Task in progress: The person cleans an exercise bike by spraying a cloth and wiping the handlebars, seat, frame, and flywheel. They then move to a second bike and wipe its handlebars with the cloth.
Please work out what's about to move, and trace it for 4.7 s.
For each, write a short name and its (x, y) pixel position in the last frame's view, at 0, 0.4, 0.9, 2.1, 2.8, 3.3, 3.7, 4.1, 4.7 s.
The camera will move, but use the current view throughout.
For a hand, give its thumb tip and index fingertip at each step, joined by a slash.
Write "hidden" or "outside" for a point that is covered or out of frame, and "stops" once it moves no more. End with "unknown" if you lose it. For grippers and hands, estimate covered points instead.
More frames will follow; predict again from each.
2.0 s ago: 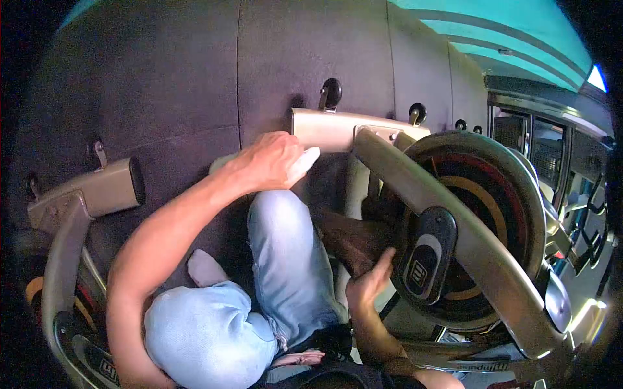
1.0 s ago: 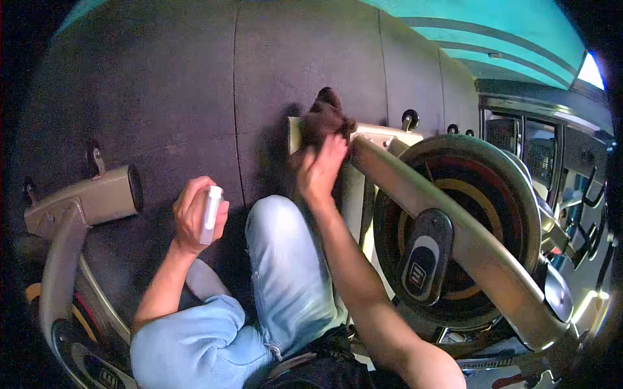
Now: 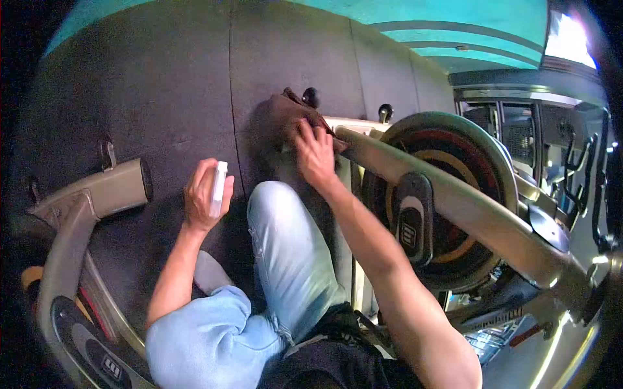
clear spray bottle with white trigger: (218, 191) (220, 204) (239, 193) (202, 193) (198, 203) (309, 244) (366, 245) (346, 238) (202, 206)
brown cloth: (295, 122) (364, 145) (570, 267) (364, 136) (395, 158) (408, 277) (462, 317) (428, 174) (378, 252)
left hand: (231, 179)/(222, 171) (233, 192)/(226, 187) (253, 182)/(247, 179) (215, 191)/(204, 183) (208, 190)/(204, 181) (323, 250)/(325, 232) (374, 251)/(373, 242) (360, 237)/(357, 225) (213, 194)/(209, 190)
right hand: (301, 150)/(295, 134) (355, 159)/(362, 151) (556, 288)/(572, 275) (346, 108)/(346, 114) (364, 176)/(368, 177) (402, 297)/(402, 283) (468, 334)/(491, 330) (449, 189)/(453, 163) (398, 274)/(398, 257)

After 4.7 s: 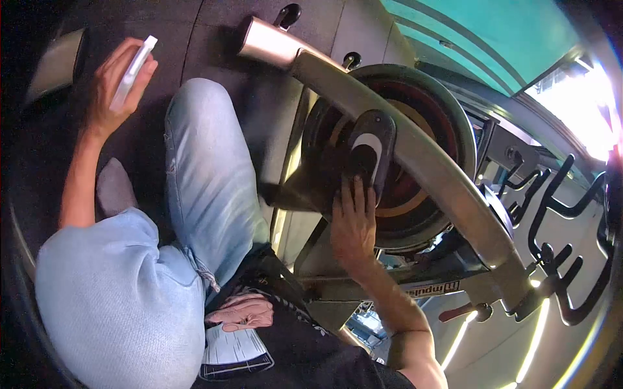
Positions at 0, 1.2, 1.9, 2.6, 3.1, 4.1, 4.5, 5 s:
clear spray bottle with white trigger: (132, 76) (135, 82) (129, 84) (132, 84) (136, 85) (139, 73) (153, 75) (100, 103)
brown cloth: (321, 183) (346, 180) (336, 207) (354, 183) (418, 141) (524, 280) (481, 236) (441, 257)
left hand: (152, 60)/(148, 57) (152, 67)/(149, 63) (148, 65)/(144, 61) (150, 68)/(145, 65) (153, 69)/(148, 66) (161, 60)/(155, 56) (173, 73)/(163, 63) (113, 70)/(107, 66)
right hand: (341, 213)/(343, 193) (346, 212)/(366, 190) (333, 223)/(371, 209) (357, 199)/(381, 189) (413, 157)/(430, 132) (506, 257)/(518, 258) (464, 249)/(488, 248) (430, 240)/(451, 245)

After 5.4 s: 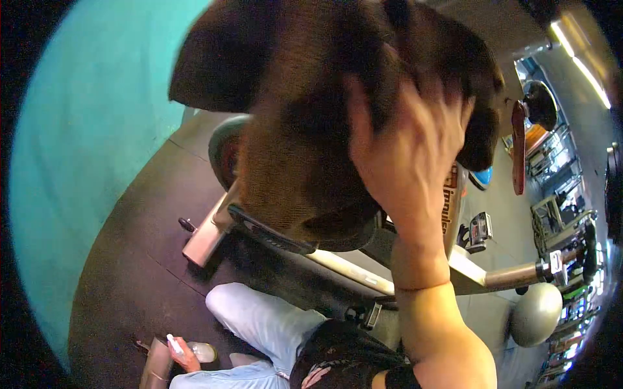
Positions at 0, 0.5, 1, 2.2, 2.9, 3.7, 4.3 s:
clear spray bottle with white trigger: (195, 350) (189, 361) (150, 316) (228, 272) (170, 271) (293, 318) (281, 328)
brown cloth: (326, 107) (405, 209) (425, 202) (375, 140) (410, 173) (388, 251) (374, 292)
left hand: (177, 339)/(174, 338) (165, 349)/(161, 346) (170, 308)/(163, 301) (235, 239)/(224, 220) (141, 230)/(157, 214) (347, 330)/(334, 302) (339, 336)/(352, 298)
right hand: (363, 105)/(390, 61) (371, 212)/(390, 179) (405, 226)/(417, 196) (365, 94)/(389, 36) (395, 162)/(407, 122) (389, 301)/(408, 207) (419, 252)/(462, 231)

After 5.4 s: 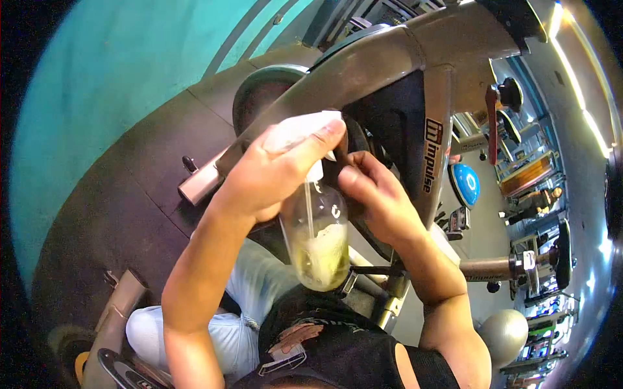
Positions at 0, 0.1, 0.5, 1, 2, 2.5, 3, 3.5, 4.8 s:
clear spray bottle with white trigger: (313, 216) (324, 229) (360, 249) (349, 230) (272, 162) (240, 133) (221, 129) (201, 103) (163, 122)
brown cloth: (349, 170) (361, 188) (335, 177) (429, 124) (499, 162) (422, 73) (403, 154) (444, 43) (339, 66)
left hand: (339, 129)/(346, 141) (358, 143)/(366, 153) (413, 259)/(407, 238) (378, 253)/(392, 214) (296, 122)/(313, 102) (236, 87)/(258, 75) (192, 78)/(227, 66) (187, 62)/(220, 66) (159, 77)/(191, 71)
right hand: (350, 169)/(338, 169) (367, 149)/(336, 151) (377, 160)/(358, 157) (499, 118)/(473, 95) (524, 191)/(538, 186) (396, 70)/(409, 25) (387, 174)/(396, 143) (429, 49)/(434, 20) (317, 108)/(311, 71)

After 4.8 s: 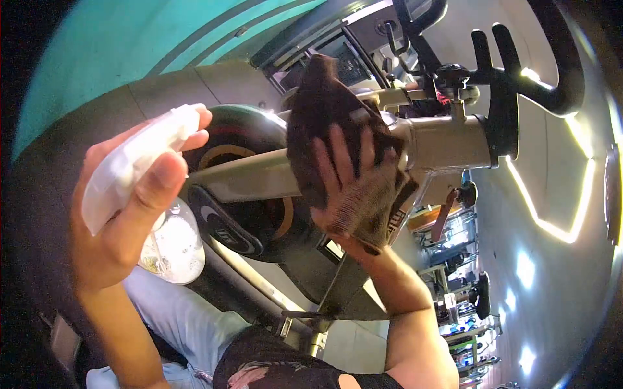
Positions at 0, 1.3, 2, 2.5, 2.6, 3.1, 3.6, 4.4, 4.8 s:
clear spray bottle with white trigger: (164, 224) (179, 247) (225, 263) (252, 272) (253, 271) (304, 266) (176, 376) (99, 370) hidden
brown cloth: (346, 156) (364, 266) (390, 231) (354, 294) (389, 286) (390, 194) (336, 157) (310, 184) (257, 161)
left hand: (182, 162)/(193, 121) (134, 133)/(177, 107) (239, 170)/(237, 125) (283, 205)/(250, 136) (272, 205)/(248, 135) (378, 252)/(337, 226) (259, 354)/(200, 330) (88, 346)/(78, 349) unknown
right hand: (309, 191)/(315, 150) (341, 270)/(364, 250) (375, 222)/(386, 201) (359, 293)/(362, 280) (402, 279)/(410, 270) (387, 200)/(396, 163) (342, 131)/(350, 113) (324, 169)/(334, 165) (263, 138)/(282, 132)

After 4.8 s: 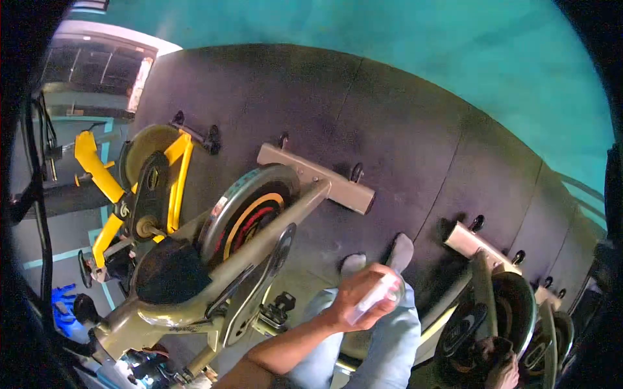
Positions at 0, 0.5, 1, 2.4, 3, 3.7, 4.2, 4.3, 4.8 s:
clear spray bottle with white trigger: (378, 297) outside hidden hidden hidden hidden hidden hidden hidden
brown cloth: (494, 354) (478, 345) (433, 356) hidden hidden hidden hidden hidden hidden
left hand: (395, 308)/(391, 295) outside unknown
right hand: (506, 356)/(510, 363) (509, 339)/(509, 341) (472, 380)/(485, 357) unknown

